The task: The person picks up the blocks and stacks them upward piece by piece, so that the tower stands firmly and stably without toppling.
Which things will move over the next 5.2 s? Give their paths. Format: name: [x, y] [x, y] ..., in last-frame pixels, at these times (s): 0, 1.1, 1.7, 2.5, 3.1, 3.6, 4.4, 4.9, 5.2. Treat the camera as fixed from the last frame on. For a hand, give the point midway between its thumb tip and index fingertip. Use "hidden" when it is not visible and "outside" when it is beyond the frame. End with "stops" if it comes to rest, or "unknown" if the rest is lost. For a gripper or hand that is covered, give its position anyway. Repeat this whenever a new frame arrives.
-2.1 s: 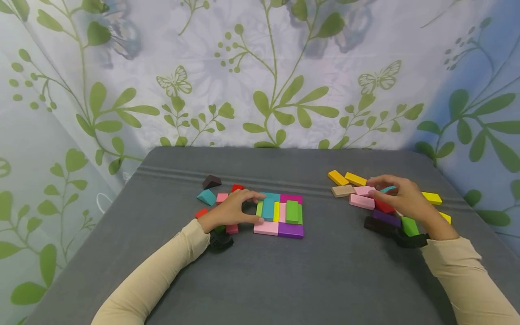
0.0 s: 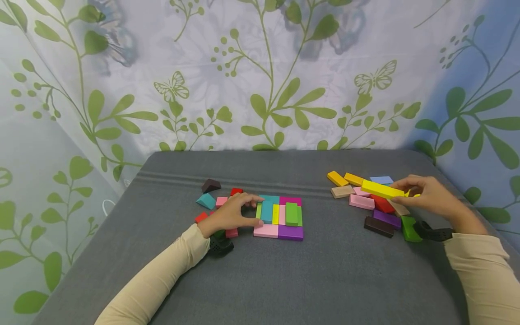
long yellow block: [383, 190] [321, 201] [293, 203] [276, 204] stops
right hand: [397, 196] [335, 204] [307, 206] [289, 206] [290, 205] [324, 175] [427, 162] [445, 190] unknown

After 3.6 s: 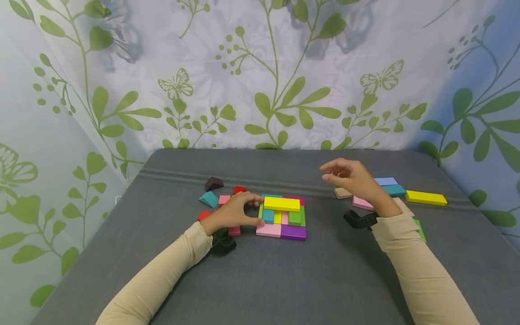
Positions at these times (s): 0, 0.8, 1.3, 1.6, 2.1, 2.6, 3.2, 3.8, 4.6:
long yellow block: [426, 198] [426, 198] [424, 197] [421, 190] [416, 179] [387, 169] [352, 166] [318, 178] [289, 200]
right hand: [328, 176] [433, 164] [450, 192] unknown

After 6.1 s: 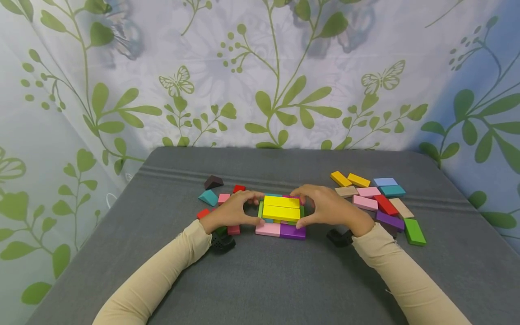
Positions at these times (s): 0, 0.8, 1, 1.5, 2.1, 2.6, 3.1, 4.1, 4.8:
tan wooden block: [346, 191] [346, 191] [346, 191] [339, 194] [333, 198] [308, 188] [283, 199] [278, 201] [278, 201]
right hand: [298, 213] [324, 193] [343, 187] [345, 190] [339, 199] [314, 193] [289, 203] [283, 203] [339, 190]

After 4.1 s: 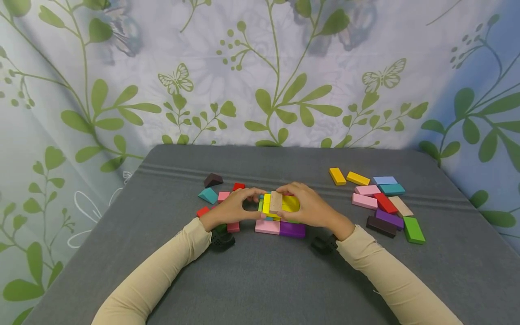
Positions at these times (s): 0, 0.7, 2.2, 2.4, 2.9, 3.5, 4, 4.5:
pink block: [365, 201] hidden [339, 197] [324, 197] [298, 202] [289, 202] stops
right hand: [281, 205] [338, 192] [344, 201] [330, 200] [304, 204] [295, 204] [294, 205] [323, 201]

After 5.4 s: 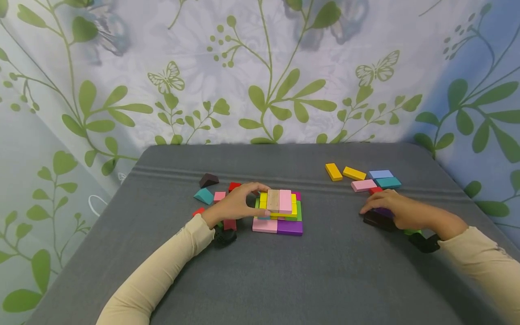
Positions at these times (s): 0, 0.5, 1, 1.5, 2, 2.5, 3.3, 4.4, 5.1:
dark brown rectangular block: [377, 220] [358, 215] [350, 213] [338, 208] [312, 191] [290, 190] [280, 192] stops
right hand: [385, 218] [366, 219] [358, 212] [349, 210] [326, 195] [304, 193] [292, 195] [323, 169] [337, 172]

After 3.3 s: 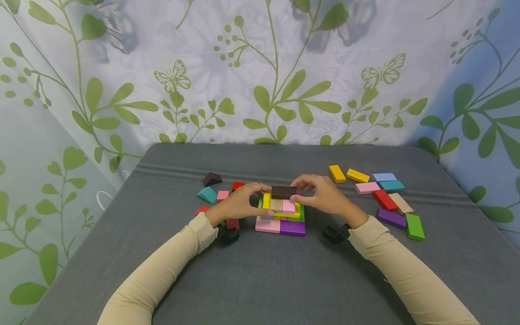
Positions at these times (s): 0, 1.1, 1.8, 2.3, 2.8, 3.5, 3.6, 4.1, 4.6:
short orange-yellow block: [337, 173] [337, 173] [334, 177] [329, 183] [319, 182] [289, 205] [288, 206] [284, 202] [283, 202]
right hand: [296, 195] [327, 170] [341, 174] [339, 185] [330, 187] [303, 210] [300, 211] [295, 208] [296, 200]

